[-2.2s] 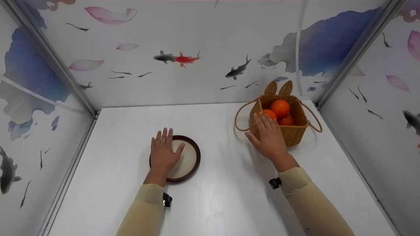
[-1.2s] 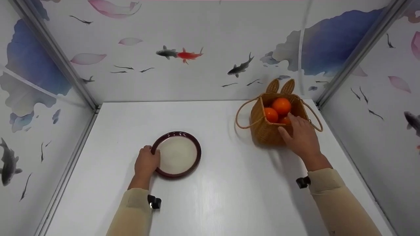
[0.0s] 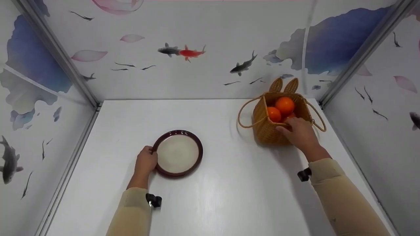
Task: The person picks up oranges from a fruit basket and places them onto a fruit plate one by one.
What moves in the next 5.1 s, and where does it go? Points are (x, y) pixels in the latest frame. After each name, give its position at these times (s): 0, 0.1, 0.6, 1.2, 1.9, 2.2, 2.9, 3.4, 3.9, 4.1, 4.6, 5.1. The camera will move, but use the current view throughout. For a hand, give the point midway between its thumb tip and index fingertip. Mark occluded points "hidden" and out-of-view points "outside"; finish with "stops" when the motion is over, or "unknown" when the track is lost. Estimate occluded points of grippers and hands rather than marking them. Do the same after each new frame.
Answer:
wicker basket with bunny ears: (281, 119) (281, 119) (281, 120) (282, 124) (282, 129) (282, 132) (281, 136) (279, 139) stops
orange: (284, 106) (284, 106) (285, 107) (285, 110) (285, 115) (285, 117) (284, 122) (282, 124) stops
orange: (272, 114) (272, 114) (272, 116) (273, 119) (273, 125) (273, 128) (271, 133) (270, 135) stops
right hand: (282, 129) (283, 130) (283, 131) (283, 135) (283, 142) (283, 144) (282, 150) (279, 153) (279, 153) (279, 153) (282, 141) (282, 123)

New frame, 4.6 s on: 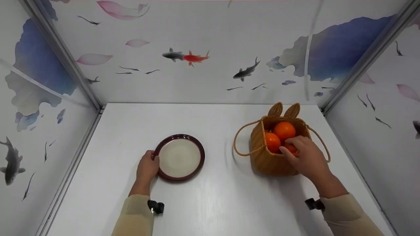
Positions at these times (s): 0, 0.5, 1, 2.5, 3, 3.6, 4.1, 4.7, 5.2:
orange: (284, 131) (284, 131) (284, 131) (283, 132) (284, 133) (284, 133) (286, 130) (282, 126) (268, 128)
right hand: (285, 147) (285, 129) (283, 128) (282, 133) (282, 133) (282, 135) (283, 131) (278, 127) (264, 129)

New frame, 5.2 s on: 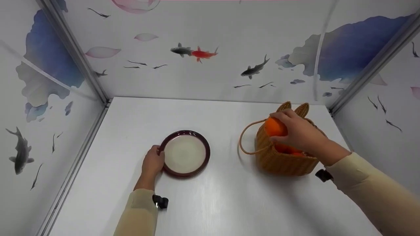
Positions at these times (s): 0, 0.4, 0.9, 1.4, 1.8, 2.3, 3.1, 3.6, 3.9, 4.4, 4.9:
orange: (276, 127) (256, 131) (233, 138) (215, 148) (204, 158) (192, 164) (186, 166) stops
right hand: (272, 129) (253, 132) (230, 140) (213, 150) (202, 159) (191, 165) (185, 167) (187, 165) (192, 161) (204, 153) (226, 141)

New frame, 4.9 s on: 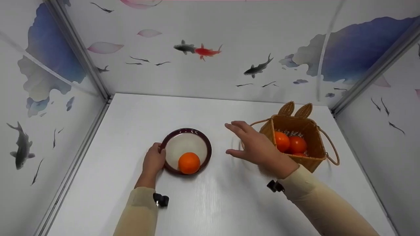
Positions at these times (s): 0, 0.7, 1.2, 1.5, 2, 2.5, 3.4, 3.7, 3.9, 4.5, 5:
right hand: (228, 139) (262, 128) (278, 122) (281, 125) (280, 136) (276, 139) (273, 140) (273, 140) (274, 140) (280, 140) (284, 140)

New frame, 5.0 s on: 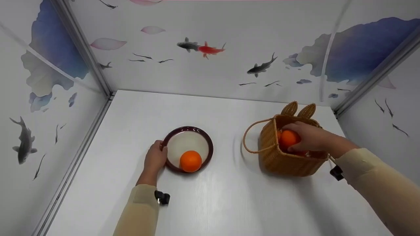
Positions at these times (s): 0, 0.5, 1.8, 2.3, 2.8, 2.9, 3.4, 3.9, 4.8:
orange: (289, 140) (289, 139) (289, 138) (278, 137) (256, 139) (251, 140) (233, 145) (219, 148) (208, 150)
right hand: (287, 140) (286, 140) (288, 137) (276, 136) (254, 139) (249, 140) (231, 145) (219, 148) (207, 150)

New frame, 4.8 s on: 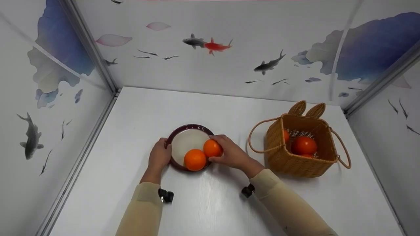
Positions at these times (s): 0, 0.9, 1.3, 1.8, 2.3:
orange: (195, 160) (183, 158) stops
right hand: (212, 148) (210, 149) (214, 149) (222, 145) (243, 133)

